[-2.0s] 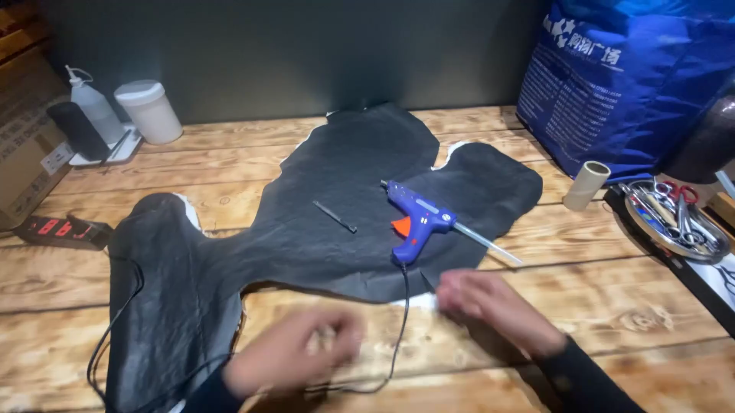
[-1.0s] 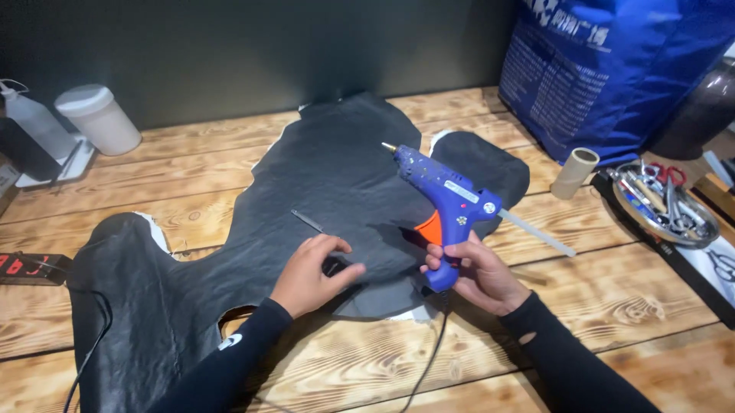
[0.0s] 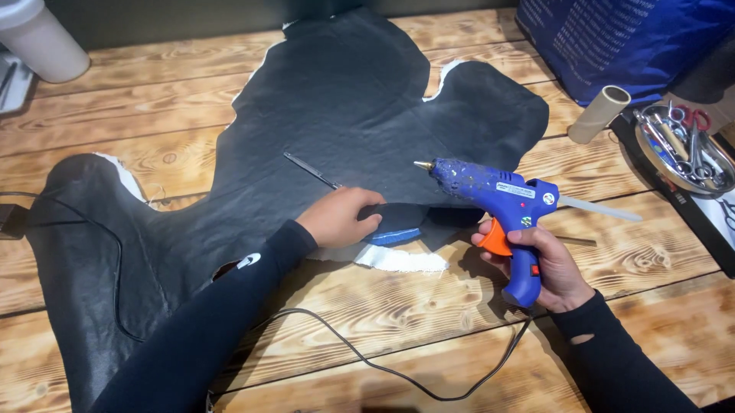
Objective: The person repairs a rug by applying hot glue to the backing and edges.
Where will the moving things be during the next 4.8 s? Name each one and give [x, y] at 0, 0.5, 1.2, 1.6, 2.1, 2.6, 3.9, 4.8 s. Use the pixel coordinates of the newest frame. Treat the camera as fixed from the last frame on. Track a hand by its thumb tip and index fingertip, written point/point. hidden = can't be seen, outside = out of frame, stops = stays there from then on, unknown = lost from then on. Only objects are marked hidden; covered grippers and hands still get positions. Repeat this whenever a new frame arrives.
blue hot glue gun: [505, 200] [501, 199] [502, 196] [510, 196] [530, 188] [542, 187] [551, 184] [563, 192]
left hand: [380, 218]/[383, 205] [387, 233]/[404, 217] [390, 256]/[405, 226] [416, 247]/[418, 220] [416, 196]/[411, 192] [410, 195]/[404, 198] [445, 174]/[436, 170] [438, 176]/[430, 180]
right hand: [509, 236]/[484, 225] [505, 229]/[480, 214] [501, 226]/[480, 205] [506, 225]/[488, 216] [527, 217]/[501, 196] [535, 213]/[513, 200] [543, 207]/[521, 194] [553, 206]/[527, 199]

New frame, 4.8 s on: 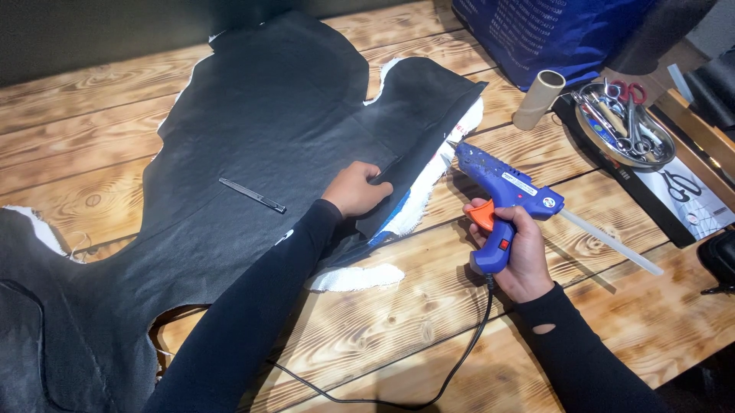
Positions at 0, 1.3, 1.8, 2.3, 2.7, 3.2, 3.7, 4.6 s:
blue hot glue gun: [509, 193] [502, 188] [500, 188] [492, 191] [492, 190] [475, 193] [458, 204] [459, 208]
left hand: [389, 187]/[383, 191] [397, 186]/[386, 190] [395, 198]/[386, 200] [369, 274]/[369, 232] [352, 229]/[360, 225] [345, 220]/[354, 206] [347, 222]/[355, 202] [376, 215]/[367, 211]
right hand: [501, 208]/[477, 202] [494, 211]/[475, 196] [493, 212]/[475, 196] [486, 214]/[470, 197] [485, 213]/[468, 198] [480, 218]/[457, 206] [470, 215]/[440, 222] [470, 218]/[443, 221]

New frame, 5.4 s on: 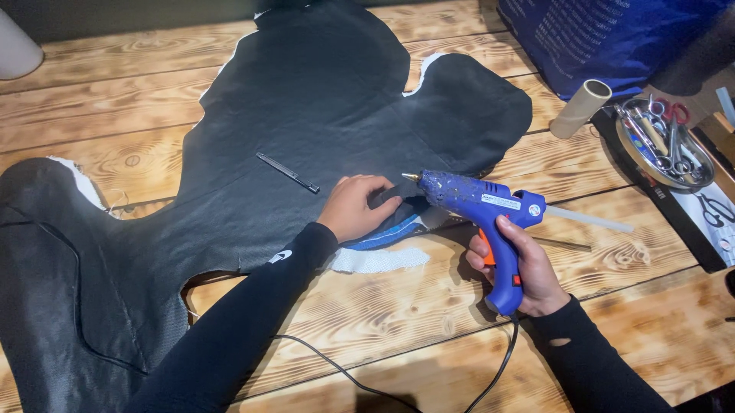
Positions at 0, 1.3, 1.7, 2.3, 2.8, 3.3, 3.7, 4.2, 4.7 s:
right hand: [503, 216]/[481, 233] [502, 216]/[475, 223] [503, 215]/[479, 227] [513, 212]/[490, 226] [504, 218]/[472, 223] [502, 217]/[481, 232] [502, 217]/[473, 219] [499, 213]/[469, 215] [498, 211]/[473, 222]

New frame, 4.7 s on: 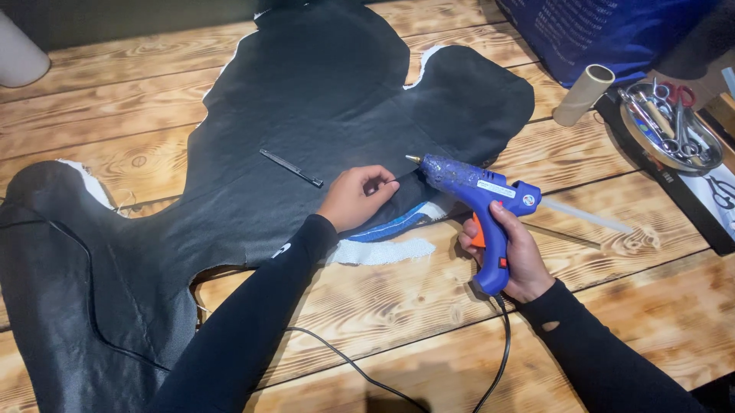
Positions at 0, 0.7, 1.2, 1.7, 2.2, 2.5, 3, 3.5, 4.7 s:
left hand: [396, 186]/[394, 186] [396, 184]/[393, 186] [397, 184]/[393, 186] [407, 207]/[399, 189] [403, 228]/[399, 187] [402, 228]/[401, 188] [400, 226]/[400, 186] [392, 222]/[397, 183] [388, 223]/[397, 185]

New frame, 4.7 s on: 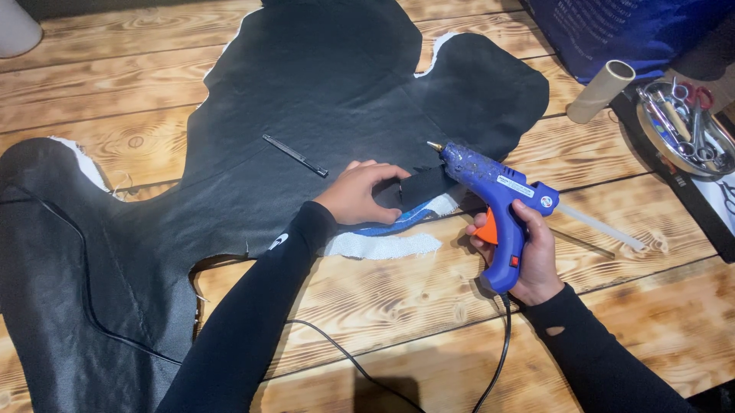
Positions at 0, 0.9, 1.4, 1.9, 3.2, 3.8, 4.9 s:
left hand: [396, 218]/[407, 179] [399, 217]/[409, 180] [397, 215]/[408, 179] [398, 201]/[405, 174] [397, 192]/[408, 177] [412, 193]/[409, 183] [411, 194]/[398, 195]

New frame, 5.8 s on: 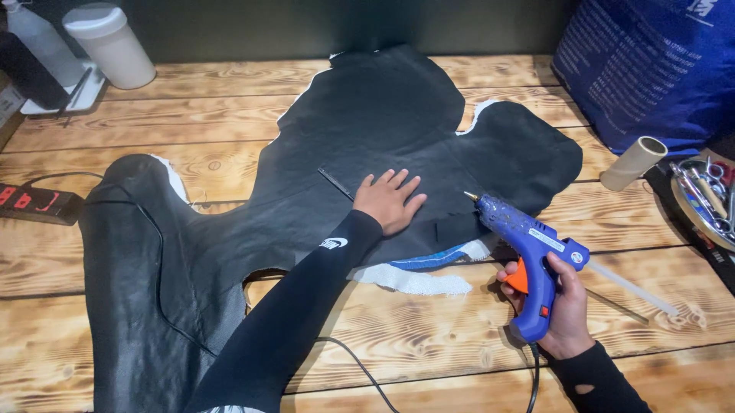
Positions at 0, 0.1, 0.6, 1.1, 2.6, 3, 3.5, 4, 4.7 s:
blue hot glue gun: [534, 244] [533, 245] [532, 241] [533, 243] [533, 247] [533, 246] [527, 246] [516, 245] [490, 221]
left hand: [426, 201]/[419, 178] [421, 194]/[413, 167] [433, 187]/[402, 150] [437, 197]/[422, 161] [440, 217]/[428, 189] [455, 240]/[445, 232] [456, 234]/[456, 231] [462, 211]/[469, 223] [434, 192]/[442, 202]
right hand: [554, 253]/[519, 257] [554, 253]/[519, 256] [553, 252]/[518, 254] [555, 251]/[517, 255] [555, 255]/[517, 257] [555, 254]/[517, 256] [541, 258]/[507, 257] [530, 258]/[499, 249] [511, 264]/[487, 250]

